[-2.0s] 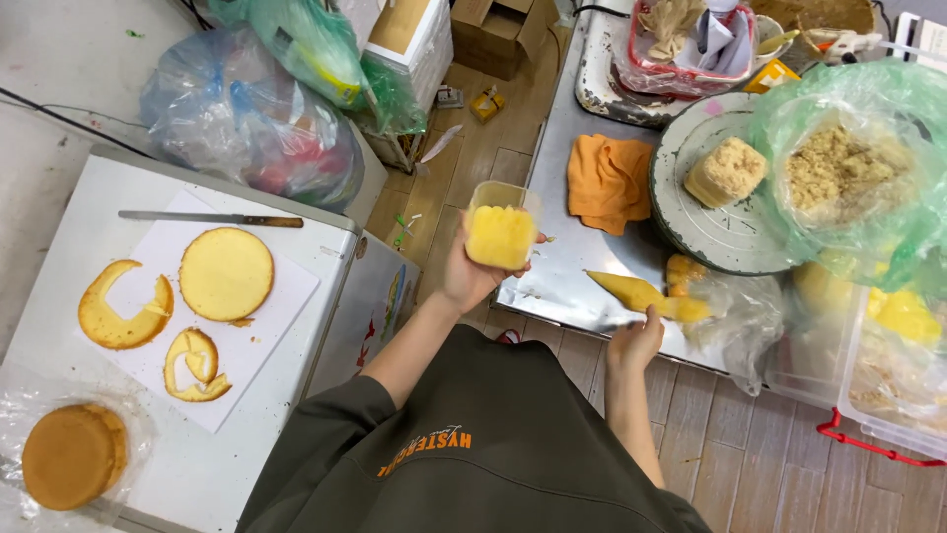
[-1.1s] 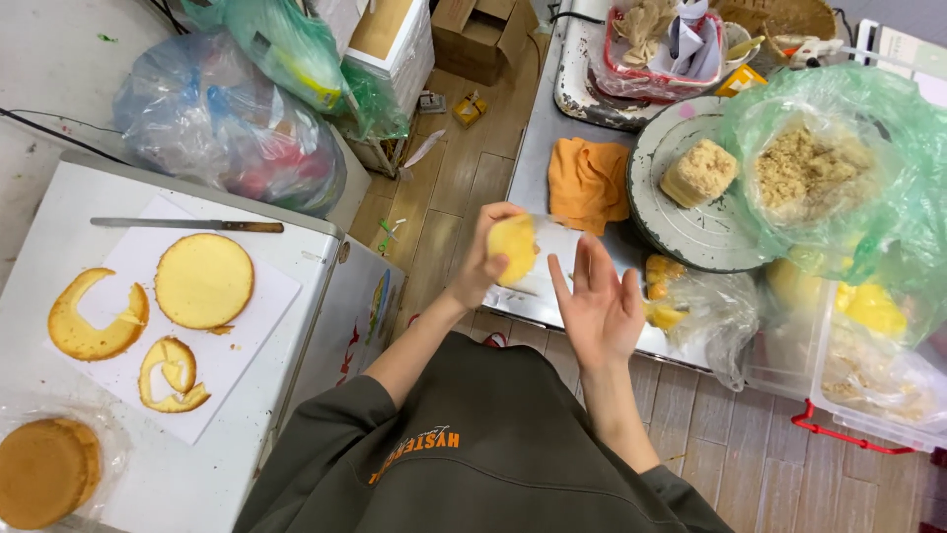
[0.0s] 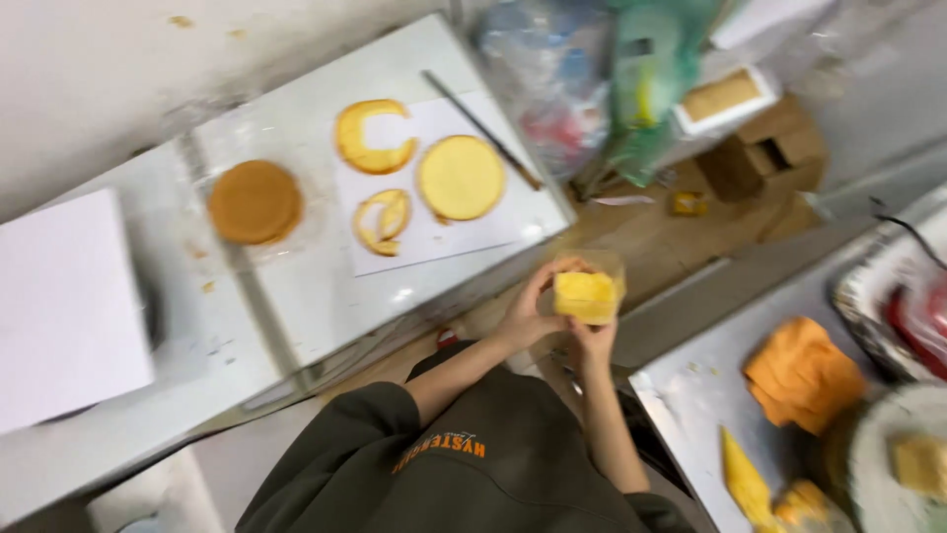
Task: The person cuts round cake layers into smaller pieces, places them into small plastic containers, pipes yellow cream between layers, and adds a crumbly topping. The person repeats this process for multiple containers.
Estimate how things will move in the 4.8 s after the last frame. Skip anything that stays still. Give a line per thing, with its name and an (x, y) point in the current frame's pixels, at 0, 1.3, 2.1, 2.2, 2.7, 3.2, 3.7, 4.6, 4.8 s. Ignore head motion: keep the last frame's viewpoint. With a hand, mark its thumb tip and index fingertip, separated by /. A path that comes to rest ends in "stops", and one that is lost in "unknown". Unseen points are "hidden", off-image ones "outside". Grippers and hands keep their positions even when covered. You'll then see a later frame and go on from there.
small clear plastic container: (589, 289) (471, 188) (464, 179) (462, 178) (468, 190) (451, 182) (489, 206) (469, 256) (456, 244)
square piece of sponge cake: hidden hidden hidden hidden hidden hidden (474, 206) (462, 260) (448, 240)
left hand: (578, 320)/(571, 260) (449, 249)/(442, 223) (452, 246)/(448, 216) (452, 246)/(447, 215) (456, 249)/(450, 213) (452, 256)/(449, 213) (456, 288)/(450, 205) (448, 314)/(474, 288) (445, 307)/(466, 271)
right hand: (578, 320)/(591, 279) (470, 217)/(481, 162) (449, 186)/(460, 160) (453, 185)/(459, 157) (465, 175)/(473, 143) (437, 184)/(450, 140) (512, 202)/(501, 176) (533, 225)/(450, 222) (508, 261)/(466, 182)

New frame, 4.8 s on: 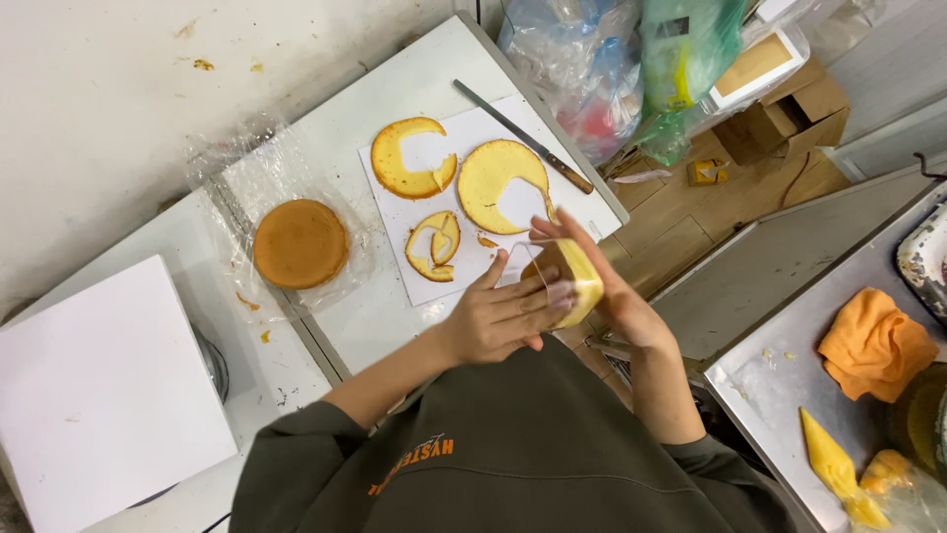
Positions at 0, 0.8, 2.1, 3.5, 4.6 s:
small clear plastic container: (559, 281) (556, 294) (660, 324) outside (781, 388)
square piece of sponge cake: (550, 278) (547, 291) (662, 325) outside (781, 388)
left hand: (547, 342)/(567, 305) (535, 368)/(552, 301) (601, 384)/(648, 346) (946, 527)/outside (760, 415)/(777, 353)
right hand: (641, 304)/(559, 217) (584, 317)/(555, 241) (727, 348)/(653, 280) outside (802, 475)/(793, 449)

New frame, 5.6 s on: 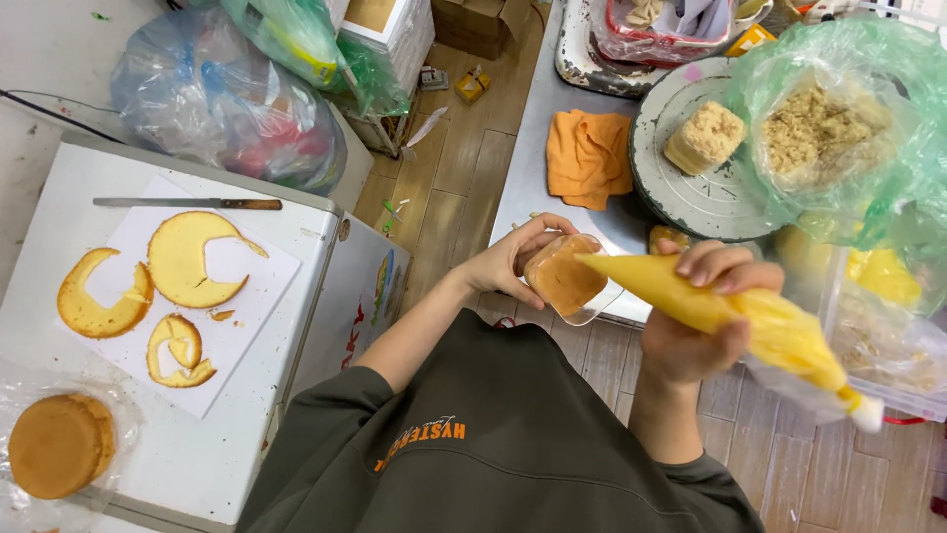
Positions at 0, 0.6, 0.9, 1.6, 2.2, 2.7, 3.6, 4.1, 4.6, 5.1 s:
small clear plastic container: (573, 277) (573, 287) (574, 281) (565, 275) (571, 286) (568, 283) (569, 283) (567, 282) (566, 280) (507, 214)
piping bag of yellow cream: (725, 308) (684, 345) (679, 353) (698, 325) (693, 344) (682, 362) (694, 368) (700, 355) (697, 349) (620, 291)
left hand: (540, 312)/(575, 233) (548, 322)/(583, 242) (545, 318)/(582, 237) (533, 307)/(570, 232) (539, 315)/(580, 246) (536, 316)/(576, 241) (535, 315)/(573, 238) (534, 313)/(571, 237) (535, 311)/(570, 238) (500, 233)/(496, 197)
right hand: (749, 311)/(721, 293) (706, 350)/(652, 331) (705, 351)/(643, 343) (678, 305)/(639, 322) (700, 347)/(648, 322) (696, 373)/(633, 350) (706, 369)/(644, 355) (708, 344)/(655, 336) (692, 326)/(648, 329) (654, 269)/(622, 269)

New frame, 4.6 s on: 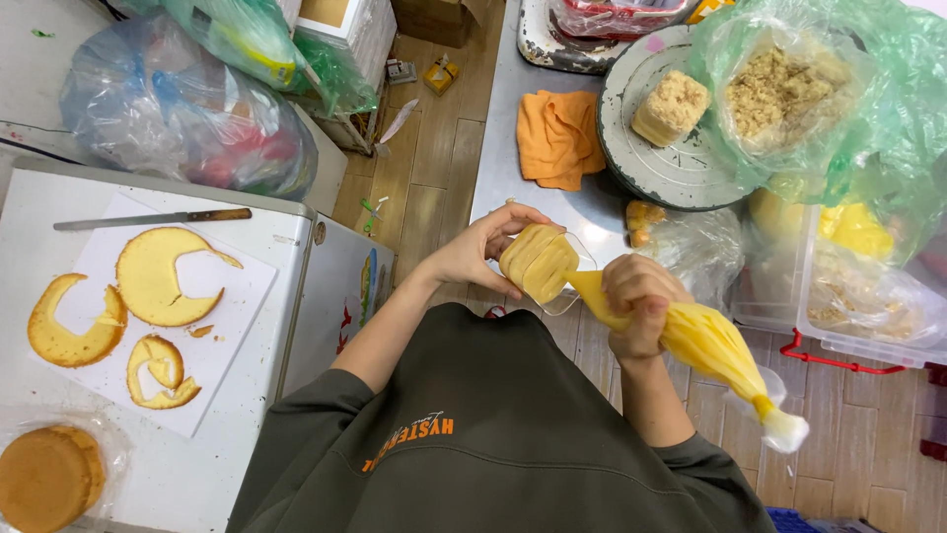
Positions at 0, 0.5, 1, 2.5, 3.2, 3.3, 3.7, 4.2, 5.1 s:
small clear plastic container: (545, 266) (480, 204) (512, 181) (788, 156) (797, 152) stops
piping bag of yellow cream: (673, 326) (601, 272) (612, 238) (778, 208) stops
left hand: (517, 301)/(546, 224) (478, 225)/(472, 189) (511, 229)/(505, 167) (686, 190)/(682, 143) (716, 183)/(710, 175) (717, 194)/(710, 187) (702, 192)/(706, 189) (701, 181)/(698, 173) (700, 168)/(699, 162)
right hand: (667, 302)/(628, 310) (637, 248)/(605, 250) (613, 252)/(614, 242) (771, 156)/(763, 145) (738, 173)/(742, 165) (747, 175)/(747, 167) (741, 190)/(739, 185) (739, 187)/(729, 180) (770, 127)/(770, 115)

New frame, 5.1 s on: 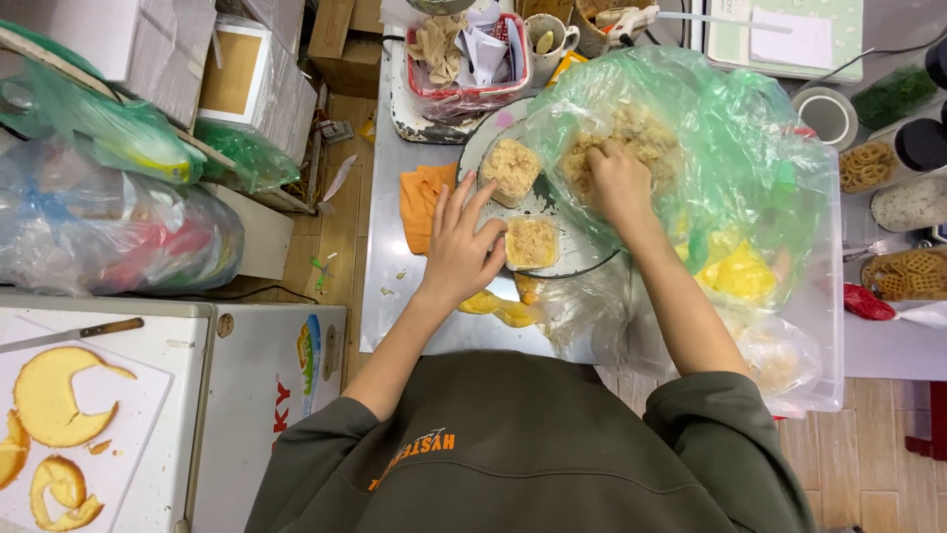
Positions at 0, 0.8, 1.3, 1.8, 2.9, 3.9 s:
left hand: (500, 239)/(499, 233) (519, 273)/(514, 258) (519, 267)/(504, 249) (536, 282)/(529, 259) (535, 282)/(534, 258) (532, 261)/(513, 220)
right hand: (597, 172)/(593, 161) (549, 254)/(537, 250) (555, 242)/(546, 236) (591, 186)/(591, 166) (572, 239)/(558, 233) (560, 245)/(545, 225)

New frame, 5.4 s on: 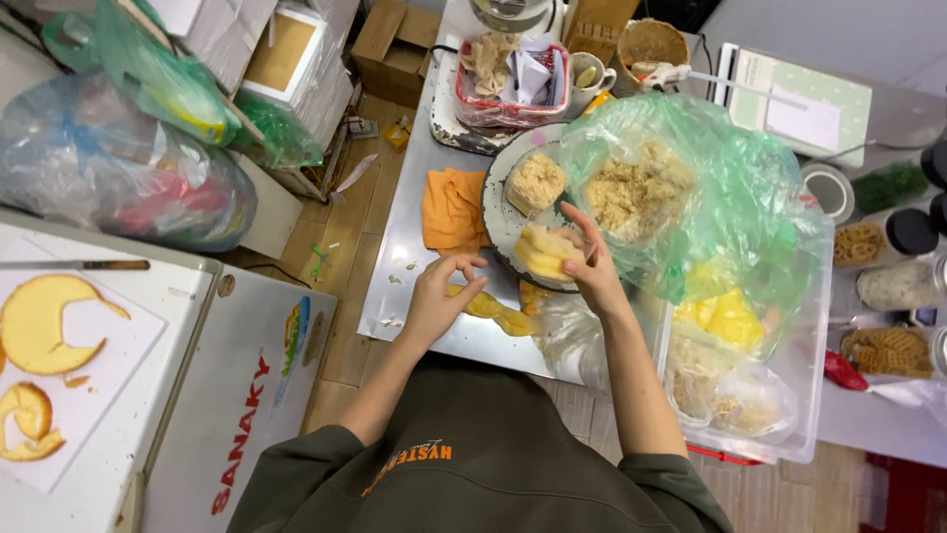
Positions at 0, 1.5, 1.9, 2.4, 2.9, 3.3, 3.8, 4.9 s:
small clear plastic container: (550, 252) (69, 380) outside outside outside outside outside outside
white paper sheet: (44, 360) (44, 360) (42, 380) (29, 378) (41, 373) (87, 353) (91, 365) (53, 367)
C-shaped cake layer remnant: outside outside outside outside outside (34, 356) (52, 374) (27, 383)
left hand: (481, 281)/(466, 279) (95, 440)/(39, 445) (75, 427)/(61, 425) (34, 442)/(19, 445) outside (20, 396)/outside (28, 404)/outside (46, 410)/(3, 407)
right hand: (565, 268)/(564, 209) (58, 366)/(71, 356) outside outside outside outside outside (110, 264)/(99, 253)

